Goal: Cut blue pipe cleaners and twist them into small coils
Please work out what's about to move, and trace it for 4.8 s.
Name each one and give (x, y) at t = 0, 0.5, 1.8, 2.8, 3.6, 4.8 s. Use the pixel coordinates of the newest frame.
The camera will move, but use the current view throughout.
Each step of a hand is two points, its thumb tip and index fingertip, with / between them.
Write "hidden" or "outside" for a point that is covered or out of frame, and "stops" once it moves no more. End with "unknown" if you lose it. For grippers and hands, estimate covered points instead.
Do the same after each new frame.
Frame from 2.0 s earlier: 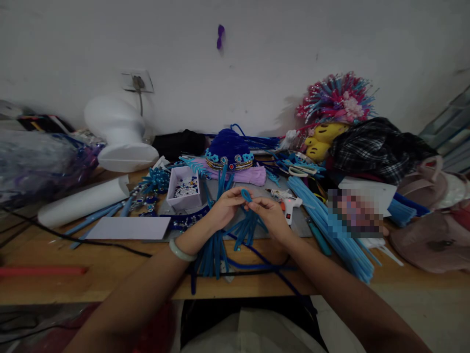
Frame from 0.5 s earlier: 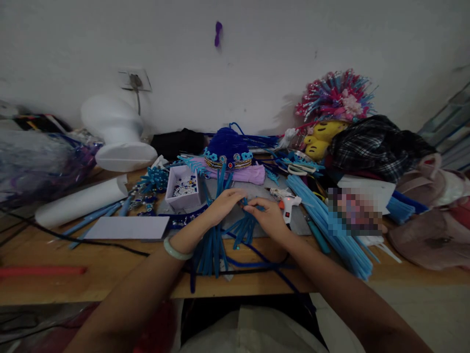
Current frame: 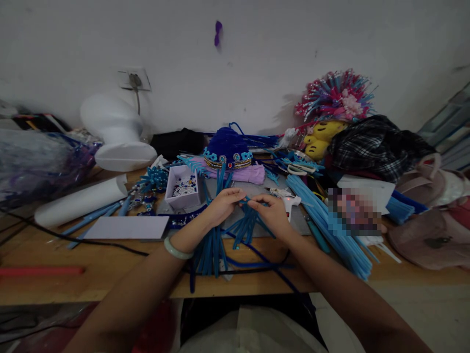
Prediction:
short blue pipe cleaner with looped end: (246, 200) (248, 196) (252, 190) (249, 193) hidden hidden
left hand: (249, 195)/(246, 200) (245, 190)/(245, 193) (230, 194)/(234, 191) (237, 197)/(243, 194) (228, 203)/(232, 200) (244, 191)/(253, 201)
right hand: (249, 202)/(249, 204) (251, 199)/(250, 201) (254, 196)/(255, 198) (251, 197)/(248, 198) (242, 194)/(245, 198) (258, 181)/(258, 181)

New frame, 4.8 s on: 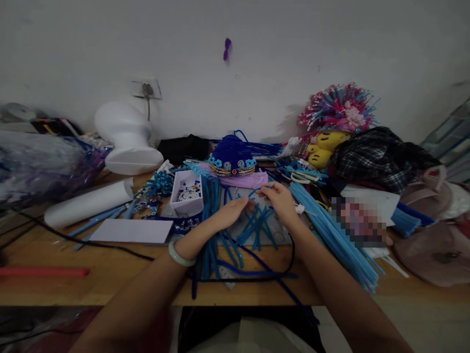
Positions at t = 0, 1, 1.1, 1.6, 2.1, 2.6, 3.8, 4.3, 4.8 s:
short blue pipe cleaner with looped end: (254, 193) (251, 199) (252, 199) (252, 196) (249, 195) (245, 198) stops
left hand: (248, 197)/(256, 208) (250, 201)/(245, 201) (252, 203)/(248, 202) (254, 200)/(250, 200) (252, 199)/(247, 198) (246, 200)/(246, 197) (243, 194)/(247, 197) (250, 198)/(242, 208) (250, 201)/(244, 209)
right hand: (262, 188)/(262, 188) (258, 200)/(252, 199) (258, 198)/(251, 196) (254, 199)/(252, 200) (249, 200)/(250, 201) (246, 203)/(250, 210) (249, 206)/(252, 200) (249, 209)/(249, 211) (249, 207)/(247, 203)

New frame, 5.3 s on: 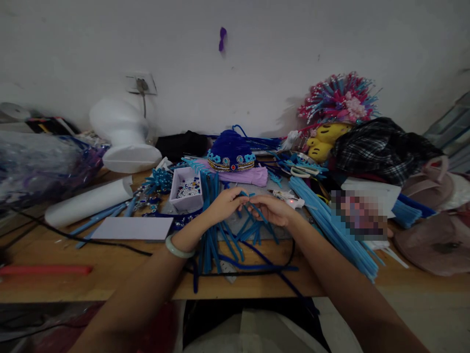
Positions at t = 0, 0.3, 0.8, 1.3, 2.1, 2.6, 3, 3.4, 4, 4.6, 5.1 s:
left hand: (248, 199)/(248, 202) (250, 198)/(248, 201) (248, 196)/(242, 202) (247, 198)/(244, 203) (250, 196)/(246, 201) (248, 190)/(245, 197) (249, 191)/(245, 195) (251, 194)/(246, 200) (250, 193)/(244, 200) (250, 192)/(244, 201) (243, 187)/(247, 185)

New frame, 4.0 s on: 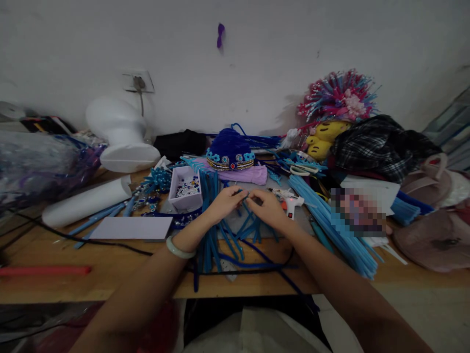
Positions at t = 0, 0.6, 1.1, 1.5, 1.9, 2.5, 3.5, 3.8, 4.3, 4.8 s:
short blue pipe cleaner with looped end: hidden hidden hidden hidden hidden hidden hidden (238, 193) (239, 189) (243, 185)
short blue pipe cleaner with looped end: (246, 197) (246, 196) (244, 192) (242, 194) (242, 193) (243, 196) (246, 194) (246, 192) (248, 185) (250, 186)
left hand: (250, 191)/(244, 198) (250, 191)/(243, 200) (243, 185)/(247, 184) (243, 188)/(246, 188) (241, 185)/(242, 186) (242, 186)/(239, 192) (244, 204)/(238, 200) (235, 196)/(241, 194) (245, 194)/(245, 191) (248, 188)/(245, 187)
right hand: (248, 200)/(249, 205) (248, 201)/(254, 205) (246, 196)/(248, 202) (244, 199)/(248, 205) (245, 198)/(248, 204) (245, 199)/(246, 198) (248, 198)/(247, 199) (249, 195)/(248, 196) (250, 191)/(249, 190) (250, 193)/(251, 192)

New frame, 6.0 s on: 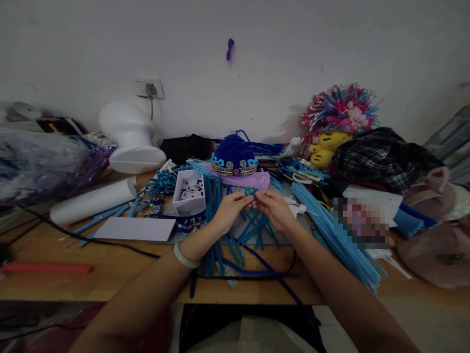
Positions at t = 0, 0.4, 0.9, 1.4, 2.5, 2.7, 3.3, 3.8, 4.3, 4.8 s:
short blue pipe cleaner with looped end: (248, 194) (249, 194) (249, 193) (248, 191) (245, 192) (245, 193) (241, 191) (237, 194) hidden hidden
short blue pipe cleaner with looped end: (254, 196) (255, 197) (256, 194) (254, 190) (256, 189) (254, 190) (249, 193) (243, 206) hidden hidden
short blue pipe cleaner piece: hidden hidden hidden hidden hidden hidden hidden (252, 217) (254, 193) (259, 194)
left hand: (253, 197)/(254, 202) (254, 198)/(252, 204) (255, 197)/(252, 205) (253, 200)/(252, 198) (253, 198)/(254, 196) (252, 199)/(254, 197) (250, 199)/(247, 207) (239, 201)/(237, 204) (248, 195)/(250, 195) (258, 207)/(255, 216)
right hand: (257, 194)/(256, 197) (258, 194)/(258, 198) (261, 190)/(260, 196) (254, 197)/(254, 197) (255, 198)/(256, 198) (254, 199)/(254, 199) (256, 196)/(252, 196) (250, 211)/(252, 210) (253, 198)/(251, 200) (258, 193)/(259, 197)

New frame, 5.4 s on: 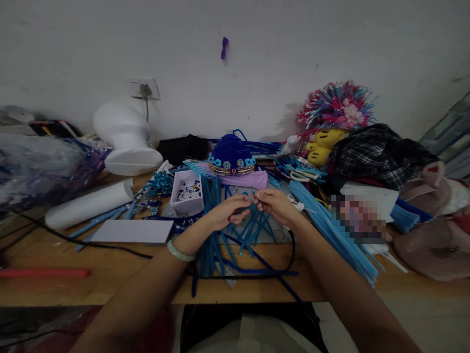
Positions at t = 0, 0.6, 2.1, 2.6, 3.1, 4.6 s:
left hand: (252, 202)/(251, 205) (250, 194)/(249, 200) (250, 196)/(249, 207) (250, 196)/(246, 196) (250, 194)/(245, 202) (242, 207)/(245, 209)
right hand: (255, 194)/(254, 198) (254, 197)/(253, 200) (252, 197)/(251, 194) (250, 198)/(249, 197) (248, 198)/(251, 206) (250, 208)/(251, 209)

